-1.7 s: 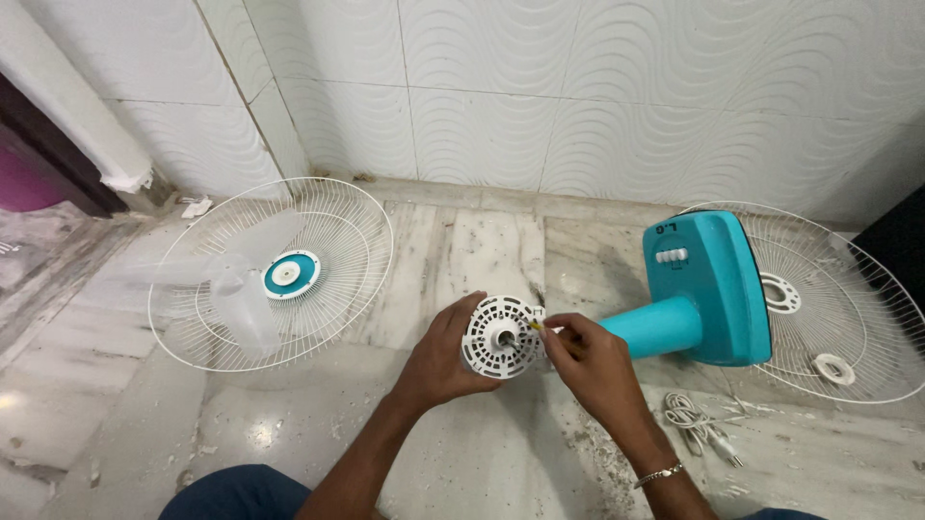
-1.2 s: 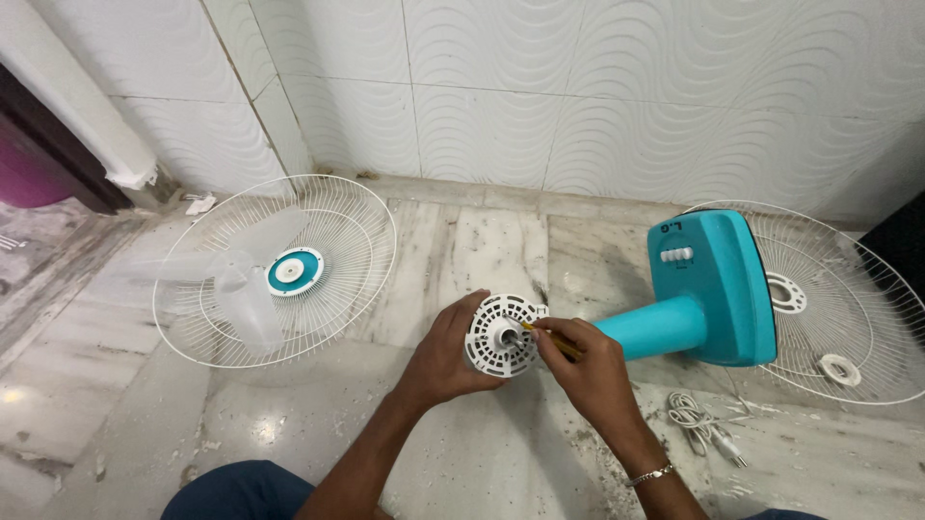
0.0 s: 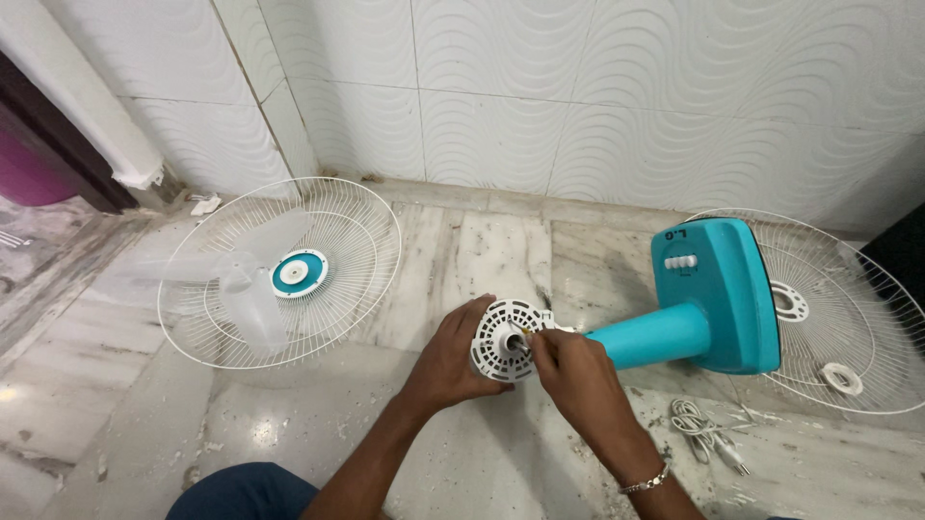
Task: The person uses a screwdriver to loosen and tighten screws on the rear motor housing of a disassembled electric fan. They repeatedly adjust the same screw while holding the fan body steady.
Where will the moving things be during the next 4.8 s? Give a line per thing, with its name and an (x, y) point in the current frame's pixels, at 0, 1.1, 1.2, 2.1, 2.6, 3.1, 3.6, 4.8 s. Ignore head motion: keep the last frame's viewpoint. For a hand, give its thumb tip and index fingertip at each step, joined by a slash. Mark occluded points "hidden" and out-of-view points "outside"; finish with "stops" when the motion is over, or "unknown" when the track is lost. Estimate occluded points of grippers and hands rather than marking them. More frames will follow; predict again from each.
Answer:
yellow-handled screwdriver: (532, 332) hidden hidden (539, 335) (537, 331) (534, 327) (562, 333) (546, 343)
right hand: (533, 339)/(539, 351) (535, 344)/(529, 335) (550, 345)/(532, 327) (526, 332)/(538, 341) (539, 347)/(537, 336) (550, 344)/(533, 322) (554, 339)/(554, 325) (541, 349)/(540, 332)

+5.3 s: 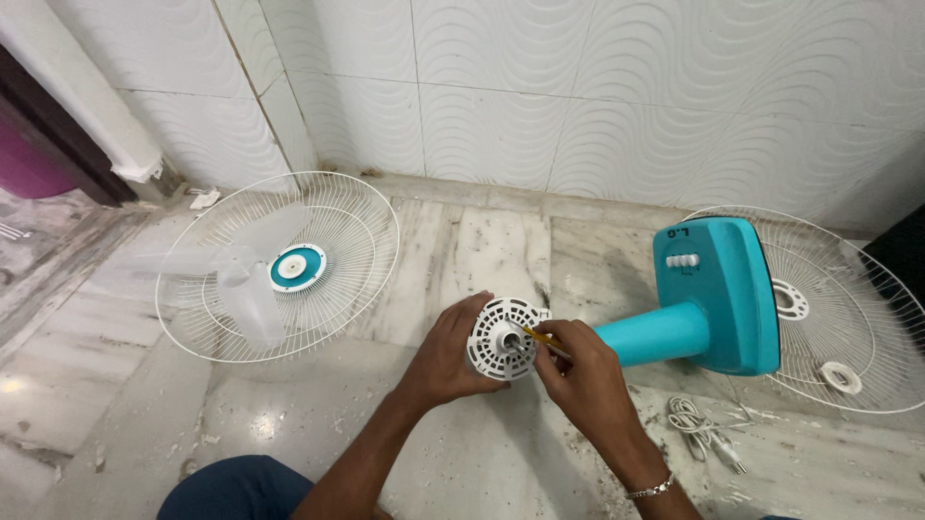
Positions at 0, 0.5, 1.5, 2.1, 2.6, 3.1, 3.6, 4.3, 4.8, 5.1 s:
yellow-handled screwdriver: (545, 339) (539, 338) hidden (524, 329) (530, 325) (526, 324) (536, 328) (552, 334) (548, 343) (548, 343)
right hand: (536, 347)/(541, 328) (529, 345)/(537, 329) (545, 341)/(518, 318) (524, 341)/(532, 324) (529, 332)/(546, 340) (530, 337)/(535, 339) (545, 333)/(530, 317) (548, 336)/(544, 323) (536, 345)/(540, 330) (536, 346)/(537, 330)

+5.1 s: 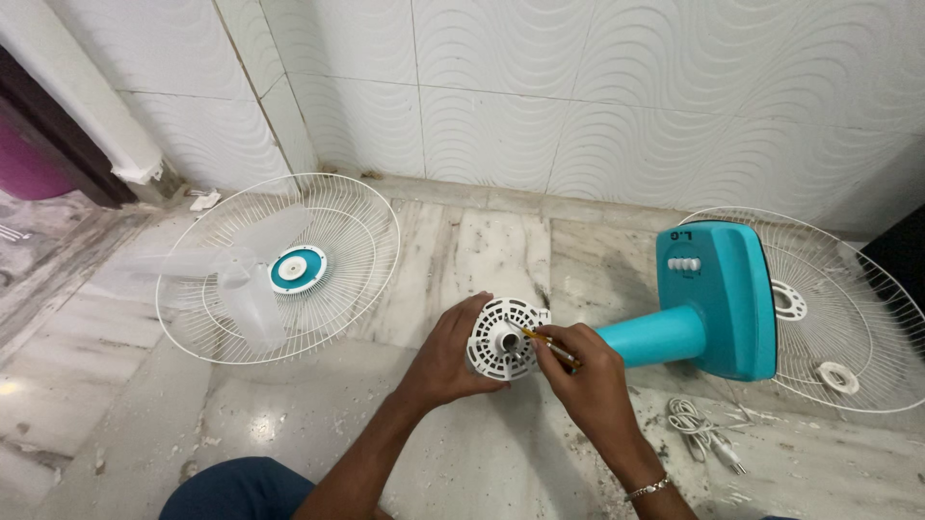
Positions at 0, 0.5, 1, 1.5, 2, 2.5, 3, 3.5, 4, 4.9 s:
yellow-handled screwdriver: (549, 344) (548, 340) (548, 337) (547, 334) (543, 337) (540, 326) (537, 315) (577, 328) (621, 320) (599, 322)
teal table fan body with white motor housing: (642, 337) (642, 335) (645, 333) (641, 334) (642, 335) (654, 331) (649, 329) (648, 333) (646, 333) (663, 332)
right hand: (538, 346)/(539, 331) (546, 350)/(525, 325) (534, 351)/(528, 324) (540, 331)/(549, 333) (533, 341)/(543, 332) (533, 332)/(517, 321) (563, 333)/(537, 310) (569, 329)/(581, 316) (615, 307)/(619, 313) (592, 320)/(593, 312)

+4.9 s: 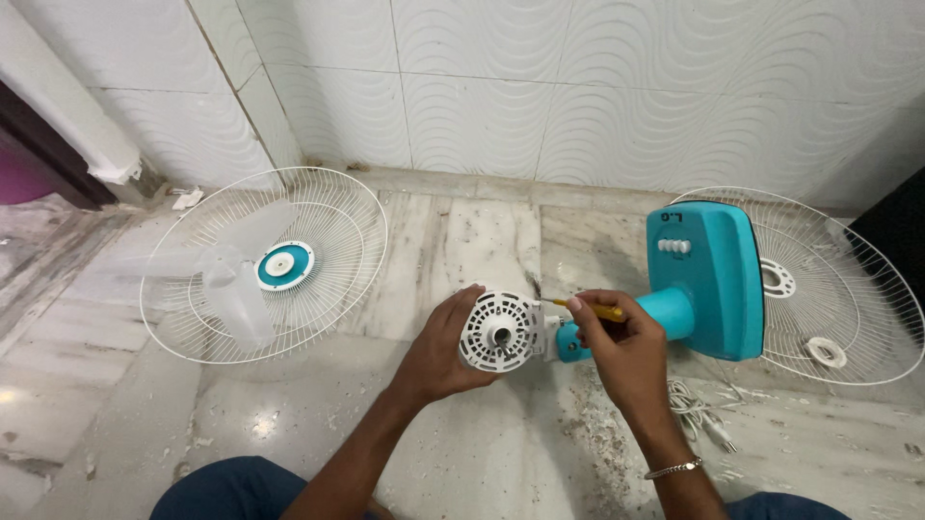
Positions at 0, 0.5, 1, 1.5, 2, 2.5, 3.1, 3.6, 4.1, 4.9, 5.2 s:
yellow-handled screwdriver: (584, 308) (542, 319) (533, 325) (527, 327) (527, 327) (525, 326) (544, 328) (560, 329) (581, 392) (595, 423) (595, 423)
teal table fan body with white motor housing: (647, 315) (629, 316) (626, 316) (627, 316) (627, 316) (625, 316) (625, 316) (625, 313) (624, 319) (625, 314) (631, 316)
right hand: (576, 306)/(577, 298) (537, 324)/(536, 308) (530, 333)/(533, 314) (524, 338)/(525, 317) (525, 338)/(526, 317) (519, 336)/(520, 315) (520, 345)/(504, 330) (565, 342)/(567, 322) (587, 410)/(605, 415) (577, 353)/(585, 350) (547, 315)/(550, 309)

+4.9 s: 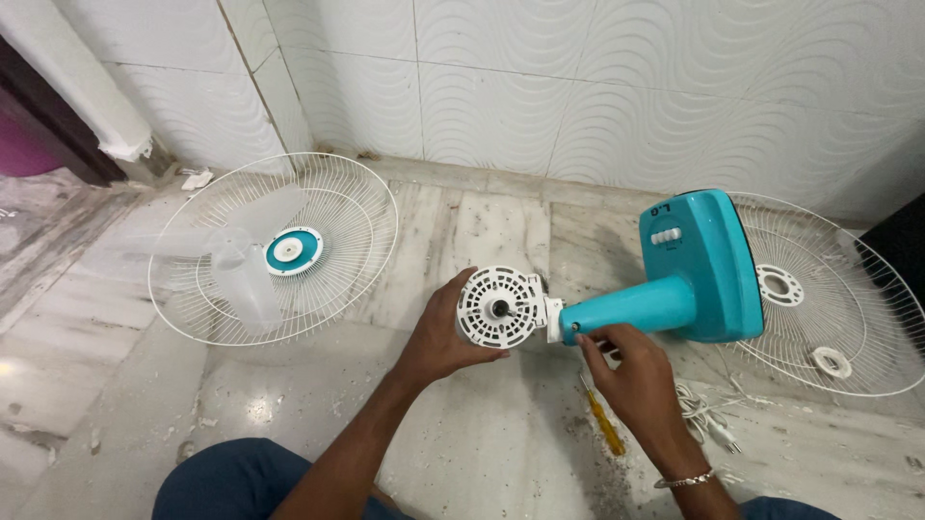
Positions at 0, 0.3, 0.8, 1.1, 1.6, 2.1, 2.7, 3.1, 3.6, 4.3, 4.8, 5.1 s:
small metal screw: hidden hidden hidden hidden hidden hidden hidden hidden (501, 293) (588, 309) (638, 324) (730, 345)
right hand: (582, 344)/(590, 342) (554, 305)/(557, 300) (519, 308)/(528, 307) (502, 308)/(510, 304) (501, 302)/(508, 302) (498, 305)/(504, 300) (498, 302)/(508, 301) (496, 299)/(507, 300) (510, 295)/(519, 295) (600, 316)/(593, 306) (652, 329)/(644, 320) (745, 347)/(734, 337)

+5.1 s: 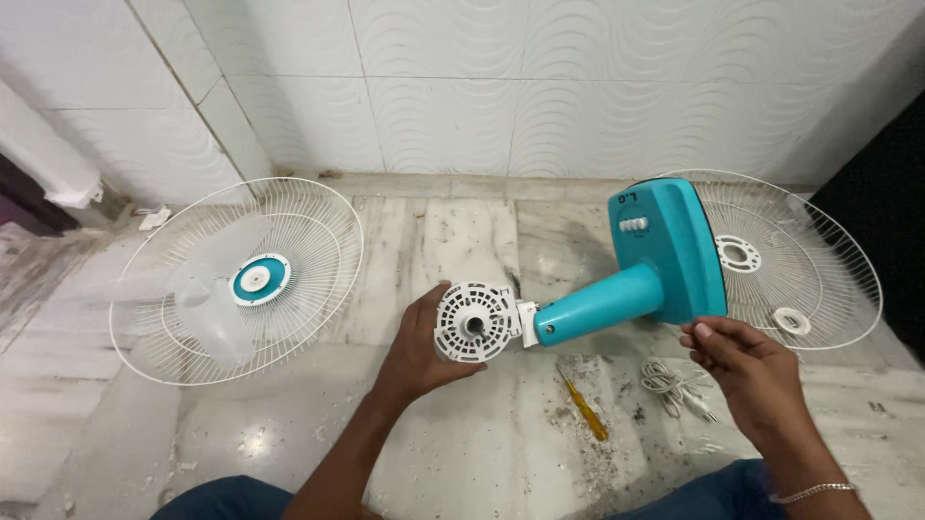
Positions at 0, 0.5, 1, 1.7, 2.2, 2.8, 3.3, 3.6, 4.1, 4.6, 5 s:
yellow-handled screwdriver: (582, 406) (582, 406) (582, 406) (582, 406) (582, 406) (582, 406) (580, 386) (586, 400) (637, 367) (589, 302) (521, 304)
teal table fan body with white motor housing: (603, 302) (620, 309) (613, 306) (607, 313) (615, 310) (625, 302) (617, 301) (613, 302) (614, 301) (615, 289) (616, 299)
small metal screw: (694, 329) (855, 360) (880, 384) (878, 406) hidden hidden hidden hidden hidden hidden hidden
left hand: (481, 372)/(445, 285) (500, 375)/(461, 287) (499, 373)/(459, 291) (490, 373)/(450, 286) (497, 371)/(457, 284) (501, 366)/(465, 278) (496, 368)/(454, 280) (494, 369)/(452, 280) (500, 365)/(455, 276) (499, 357)/(453, 272) (501, 368)/(463, 278)
right hand: (708, 330)/(697, 321) (867, 365)/(858, 359) (895, 385)/(897, 380) (879, 410)/(880, 405) (893, 407)/(900, 406) (758, 345)/(755, 336) (595, 401)/(596, 388) (593, 410)/(598, 394) (645, 364)/(631, 366) (594, 306)/(588, 293) (514, 313)/(518, 292)

